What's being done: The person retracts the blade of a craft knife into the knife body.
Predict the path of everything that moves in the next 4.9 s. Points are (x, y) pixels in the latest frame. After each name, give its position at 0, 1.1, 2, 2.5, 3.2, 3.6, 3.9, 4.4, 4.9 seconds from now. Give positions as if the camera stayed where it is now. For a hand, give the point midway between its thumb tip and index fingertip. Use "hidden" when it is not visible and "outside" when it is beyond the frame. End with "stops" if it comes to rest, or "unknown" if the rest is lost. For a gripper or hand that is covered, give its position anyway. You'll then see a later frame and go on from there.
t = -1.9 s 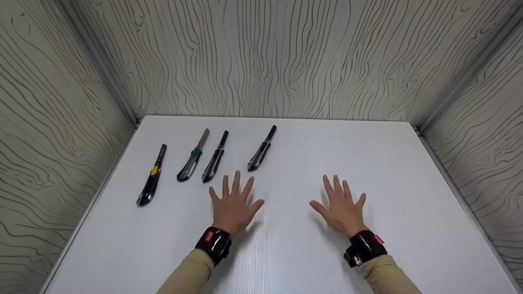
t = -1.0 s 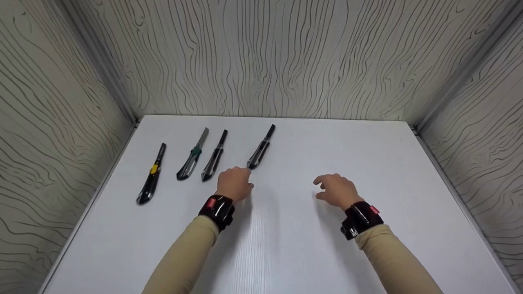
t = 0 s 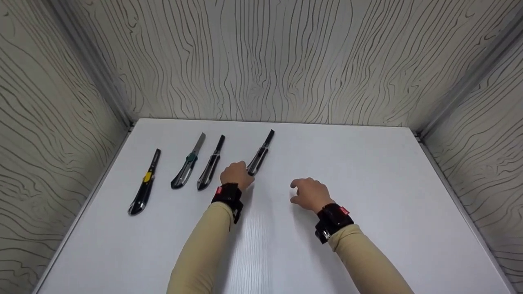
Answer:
silver and black craft knife: (259, 158) (261, 156) (275, 166) (288, 179) (297, 190) (296, 190) (299, 192) (298, 192) (293, 194)
left hand: (254, 185) (261, 179) (272, 190) (287, 202) (297, 212) (298, 217) (299, 220) (301, 224) (298, 225)
right hand: (298, 201) (294, 200) (300, 197) (304, 180) (305, 182) (304, 183) (304, 182) (302, 182) (296, 184)

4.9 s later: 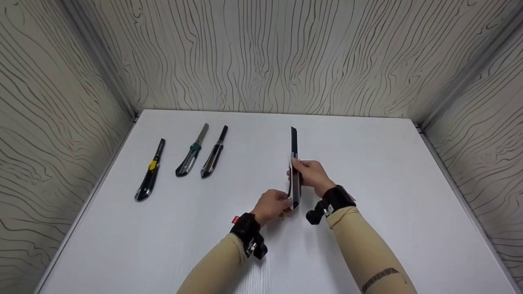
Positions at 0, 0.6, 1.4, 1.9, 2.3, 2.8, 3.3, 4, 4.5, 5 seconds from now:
left hand: (300, 210) (298, 209) (296, 206) stops

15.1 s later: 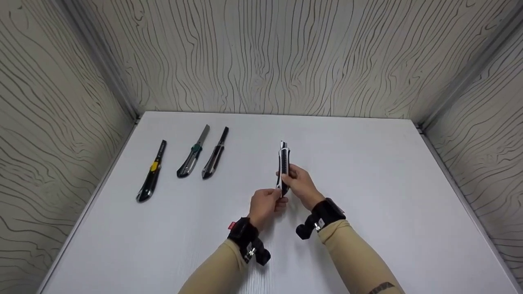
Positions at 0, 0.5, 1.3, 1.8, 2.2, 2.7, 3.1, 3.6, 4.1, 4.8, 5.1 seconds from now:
silver and black craft knife: (284, 170) (284, 170) (283, 169) (283, 173) (292, 172) (311, 170) (324, 171) (331, 175) (341, 175) stops
left hand: (289, 200) (289, 200) (288, 199) (287, 203) (296, 202) (315, 200) (327, 202) (326, 204) (294, 202) (281, 202) (280, 201)
right hand: (288, 177) (288, 178) (288, 178) (286, 184) (297, 183) (317, 181) (330, 184) (338, 187) (348, 184) (353, 184) (355, 185)

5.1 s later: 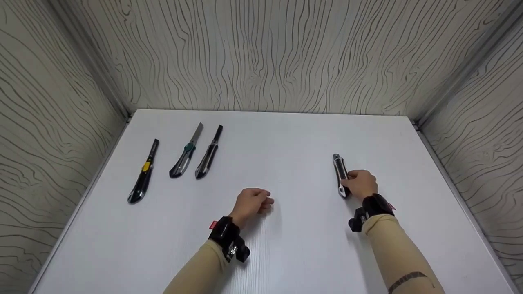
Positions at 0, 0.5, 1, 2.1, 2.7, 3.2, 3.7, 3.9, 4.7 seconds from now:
silver and black craft knife: (208, 158) (208, 158) (208, 158) (208, 158) (211, 154) (211, 155) (223, 151) (233, 152) (276, 169)
left hand: (275, 201) (265, 194) (243, 186) (210, 181) (212, 180) (213, 179) (225, 175) (234, 178) (276, 193)
right hand: (350, 183) (354, 183) (315, 182) (266, 186) (269, 187) (271, 189) (274, 187) (274, 185) (290, 173)

